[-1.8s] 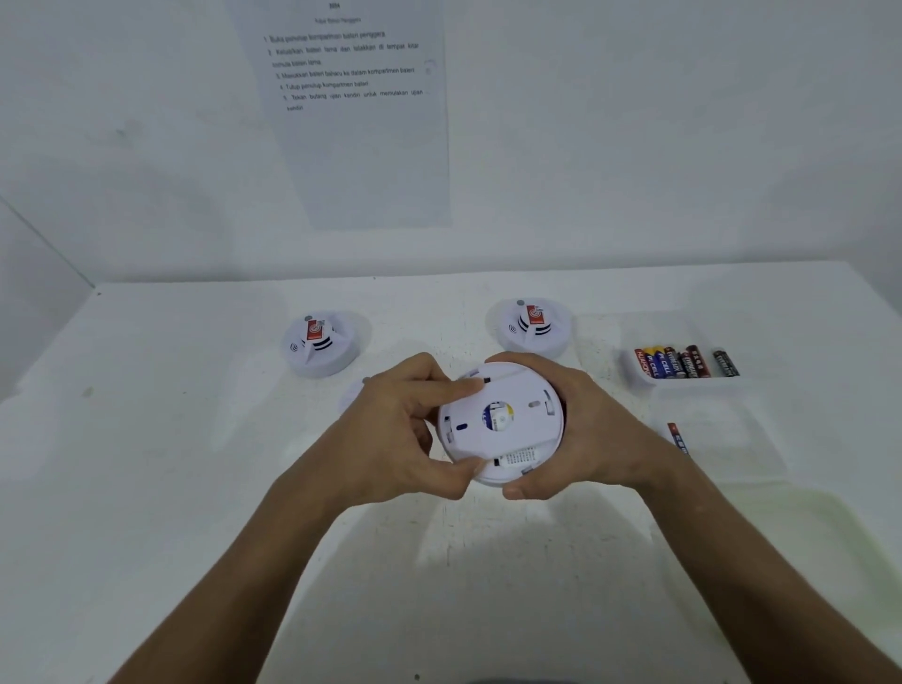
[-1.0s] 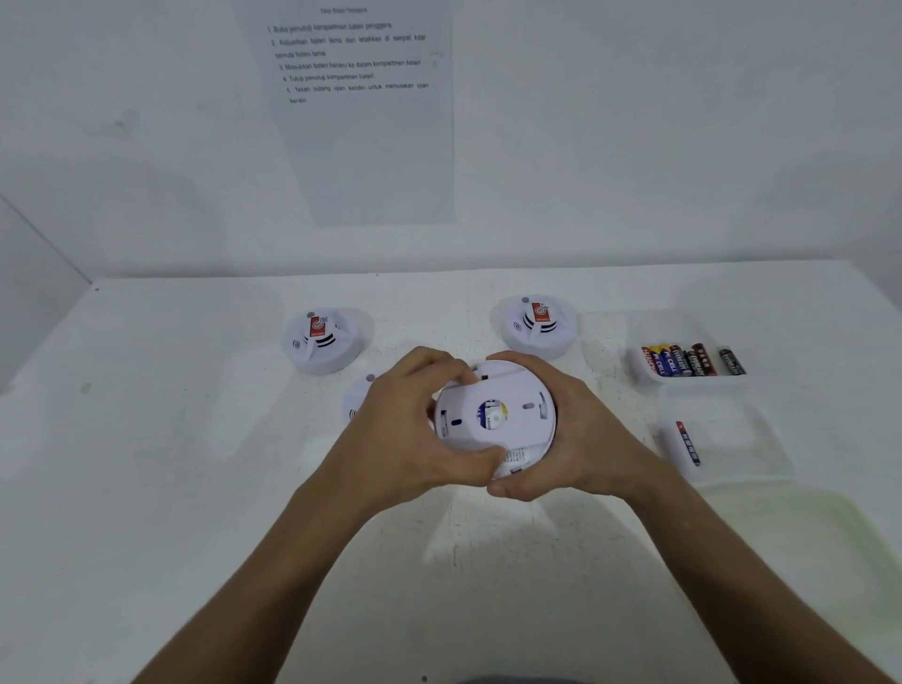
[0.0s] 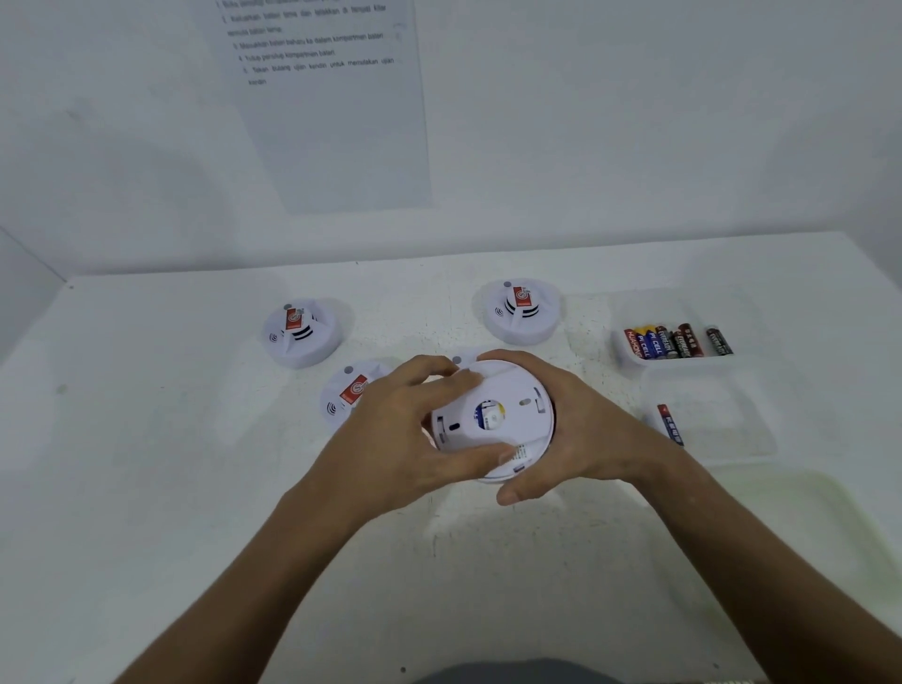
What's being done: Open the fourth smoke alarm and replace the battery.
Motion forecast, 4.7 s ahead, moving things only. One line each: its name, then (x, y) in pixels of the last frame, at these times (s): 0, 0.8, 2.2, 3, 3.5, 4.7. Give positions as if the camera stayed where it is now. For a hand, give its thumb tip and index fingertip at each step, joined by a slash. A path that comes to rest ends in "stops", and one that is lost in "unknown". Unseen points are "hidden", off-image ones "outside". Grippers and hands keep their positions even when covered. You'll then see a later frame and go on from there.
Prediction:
white alarm back plate: (489, 415) (492, 412) (487, 412) (486, 411) (480, 397) (491, 416)
left hand: (508, 452)/(486, 373) (495, 459)/(482, 376) (507, 453)/(484, 376) (493, 469)/(469, 395) (483, 448)/(462, 382) (480, 473)/(488, 385)
right hand: (495, 484)/(476, 365) (494, 473)/(481, 362) (484, 458)/(477, 362) (485, 470)/(481, 364) (489, 469)/(477, 364) (500, 476)/(482, 365)

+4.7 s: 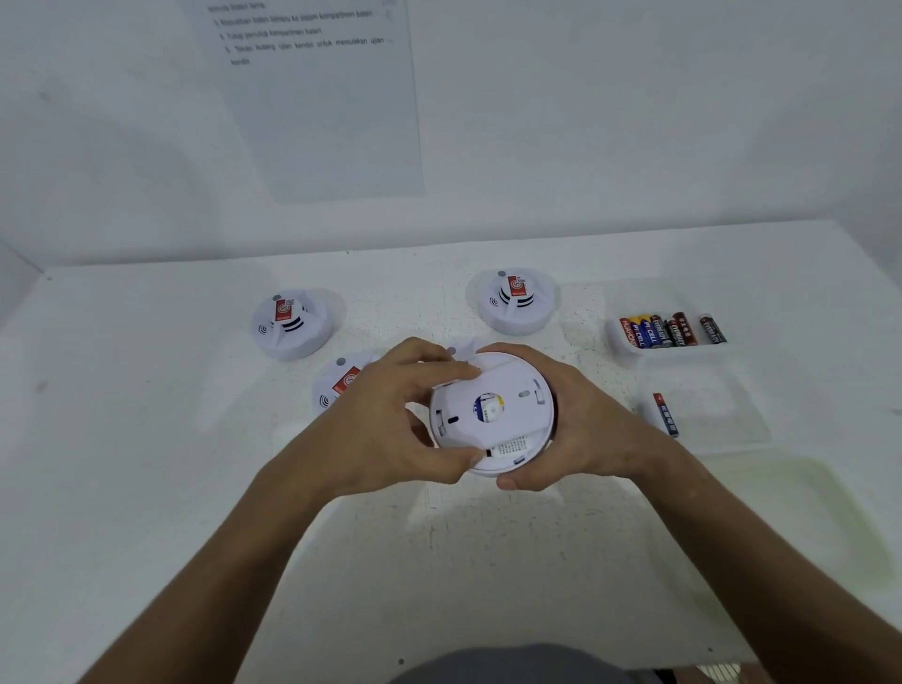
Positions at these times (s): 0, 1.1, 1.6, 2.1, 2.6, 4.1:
white round smoke alarm: (492, 413) (491, 396) (472, 412) (468, 414) (463, 410) (469, 401)
left hand: (478, 465)/(485, 376) (465, 445)/(450, 345) (469, 474)/(457, 366) (464, 474)/(453, 369) (457, 471)/(450, 365) (464, 461)/(448, 356)
right hand: (498, 467)/(478, 356) (489, 459)/(475, 347) (483, 467)/(472, 357) (477, 473)/(464, 359) (473, 469)/(458, 357) (477, 462)/(467, 348)

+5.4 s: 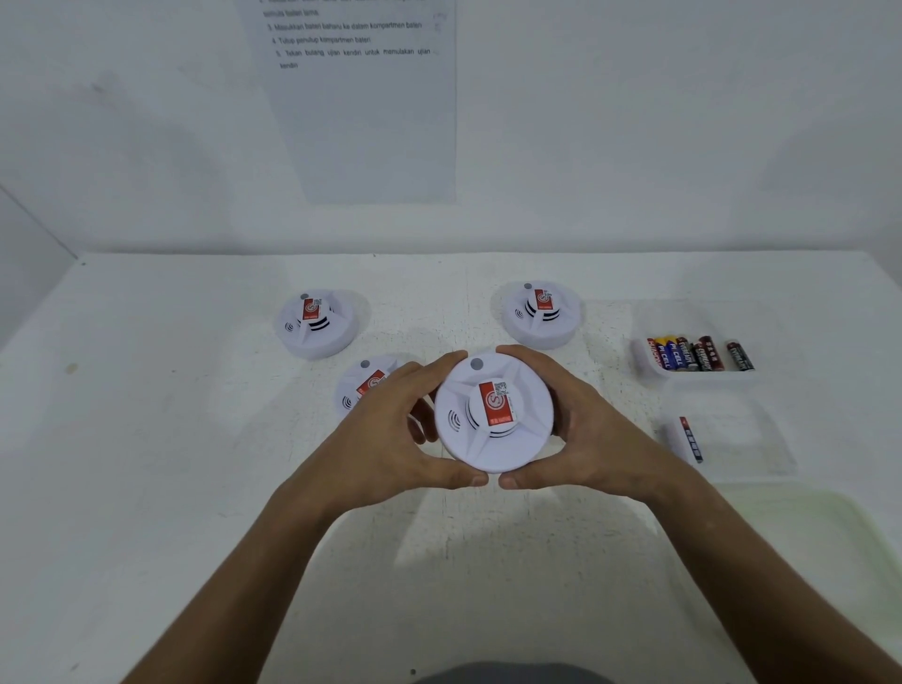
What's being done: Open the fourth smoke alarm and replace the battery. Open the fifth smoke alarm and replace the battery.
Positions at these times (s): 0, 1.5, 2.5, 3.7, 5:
white round smoke alarm: (493, 412) (425, 308) stops
white round smoke alarm: (541, 313) (541, 313) (542, 309) (747, 367) (749, 400)
white alarm back plate: hidden hidden hidden (669, 355) (660, 388)
left hand: (489, 465)/(480, 365) (431, 347)/(415, 302) (526, 348)/(513, 324) (740, 408)/(728, 323) (756, 442)/(696, 380)
right hand: (499, 472)/(492, 360) (432, 346)/(440, 304) (539, 352)/(563, 296) (721, 444)/(712, 313) (750, 469)/(713, 365)

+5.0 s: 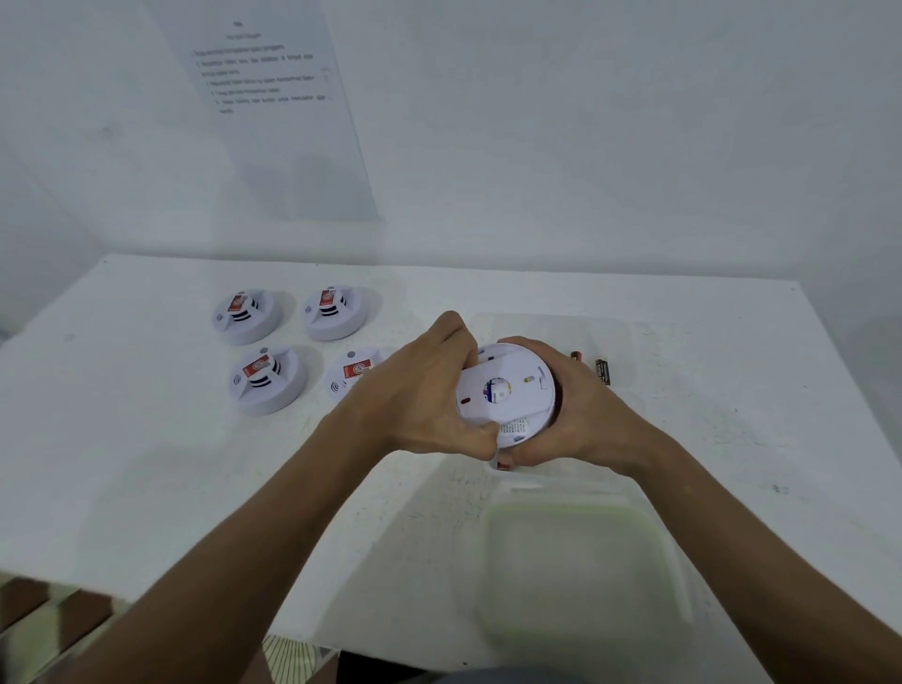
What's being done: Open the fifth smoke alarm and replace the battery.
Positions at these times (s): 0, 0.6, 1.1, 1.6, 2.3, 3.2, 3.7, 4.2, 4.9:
white round smoke alarm: (505, 395) (543, 398) (533, 403) (568, 397) (596, 391) (698, 381) (674, 371) (654, 372) (662, 365)
white alarm back plate: (498, 391) (416, 443) (429, 461) stops
red and black battery: hidden (508, 398) (494, 402) (531, 403) (561, 394) (588, 364) hidden hidden hidden
blue and yellow battery: hidden (524, 398) (510, 402) (548, 399) (579, 387) (680, 371) (658, 360) (639, 364) (628, 333)
left hand: (492, 431)/(464, 374) (424, 479)/(395, 433) (498, 421)/(506, 375) (532, 418)/(534, 381) (569, 408)/(572, 381) (591, 343)/(586, 339) (627, 369)/(630, 331) (635, 394)/(643, 341) (632, 318)/(618, 308)
right hand: (508, 461)/(486, 362) (545, 469)/(530, 359) (532, 468)/(521, 353) (571, 459)/(552, 356) (597, 452)/(588, 350) (680, 441)/(695, 340) (660, 428)/(669, 323) (636, 420)/(655, 321) (641, 413)/(663, 323)

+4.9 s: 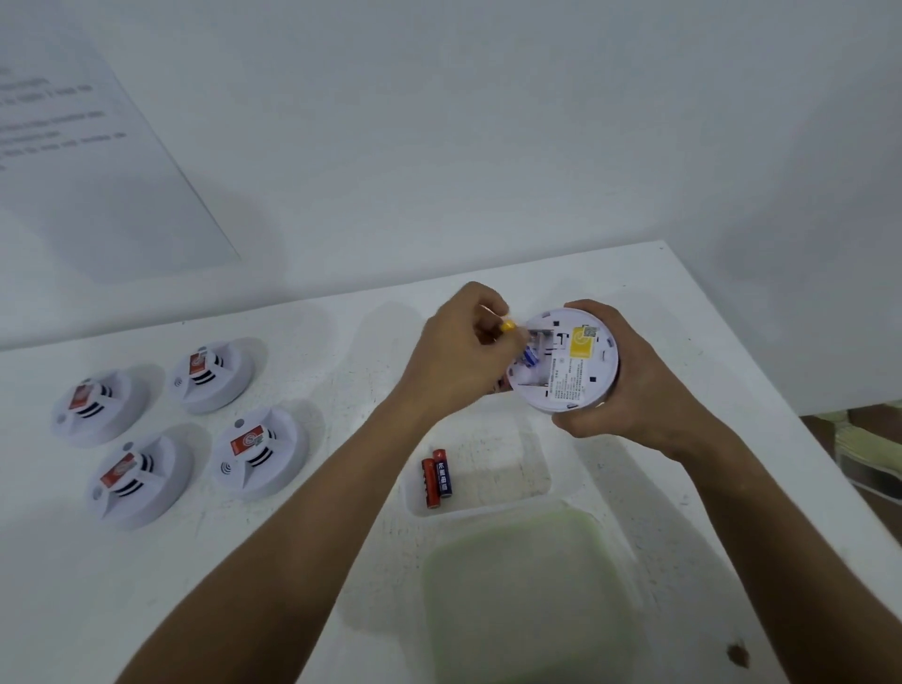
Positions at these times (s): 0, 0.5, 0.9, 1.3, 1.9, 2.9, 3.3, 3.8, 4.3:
white round smoke alarm: (562, 361) (587, 371) (580, 387) (558, 411) (546, 413) (505, 426) (516, 409) (524, 423) (522, 423)
blue and yellow battery: (520, 343) (494, 368) stops
dark blue battery with red end: (443, 472) (443, 472) (443, 472) (443, 471) (431, 439) (485, 429) (498, 407) (507, 421) (504, 423)
red battery: (430, 482) (430, 482) (430, 482) (430, 482) (430, 482) (430, 482) (430, 482) (430, 482) (425, 459)
left hand: (522, 323)/(507, 315) (503, 351)/(494, 338) (441, 441)/(428, 422) (453, 466)/(439, 434) (436, 425)/(430, 422) (496, 501)/(486, 392) (464, 446)/(454, 400) (443, 482)/(431, 439) (436, 444)/(424, 435)
right hand: (554, 416)/(554, 319) (579, 432)/(580, 331) (575, 455)/(575, 343) (558, 479)/(549, 362) (548, 483)/(534, 365) (512, 495)/(488, 374) (524, 482)/(500, 361) (533, 493)/(509, 378) (528, 493)/(507, 375)

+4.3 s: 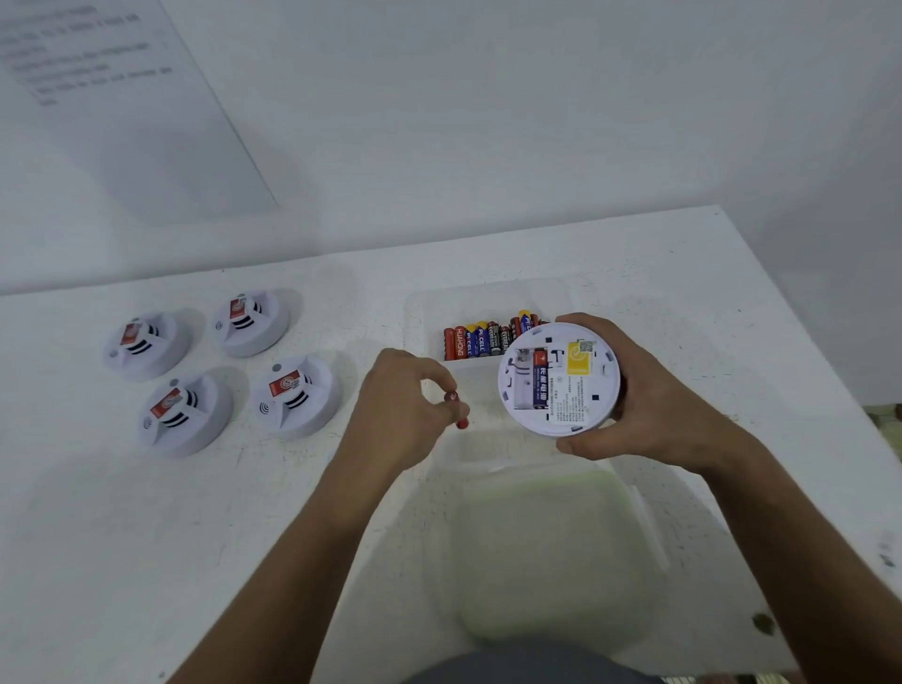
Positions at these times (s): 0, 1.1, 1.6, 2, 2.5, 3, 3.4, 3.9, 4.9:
white round smoke alarm: (560, 379) (466, 399) (460, 385) (448, 396) (454, 402) (451, 405) (454, 401) (461, 411) (449, 400)
white alarm back plate: hidden hidden (366, 453) (374, 453) (409, 398) (444, 401) (453, 394) (461, 403) hidden
dark blue battery with red end: (540, 379) (443, 401) (435, 391) (423, 405) hidden hidden hidden hidden hidden
red battery: (457, 410) (413, 407) (402, 404) (386, 422) hidden hidden hidden hidden hidden
left hand: (468, 397)/(457, 387) (444, 427)/(396, 343) (376, 465)/(343, 426) (383, 490)/(347, 458) (398, 458)/(369, 399) (435, 455)/(423, 379) (437, 446)/(423, 351) (428, 464)/(441, 382) (446, 474)/(425, 346)
right hand: (561, 448)/(547, 330) (480, 467)/(444, 350) (474, 457)/(440, 340) (466, 469)/(427, 353) (465, 473)/(429, 350) (462, 470)/(427, 358) (470, 468)/(435, 348) (485, 480)/(435, 364) (468, 469)/(445, 343)

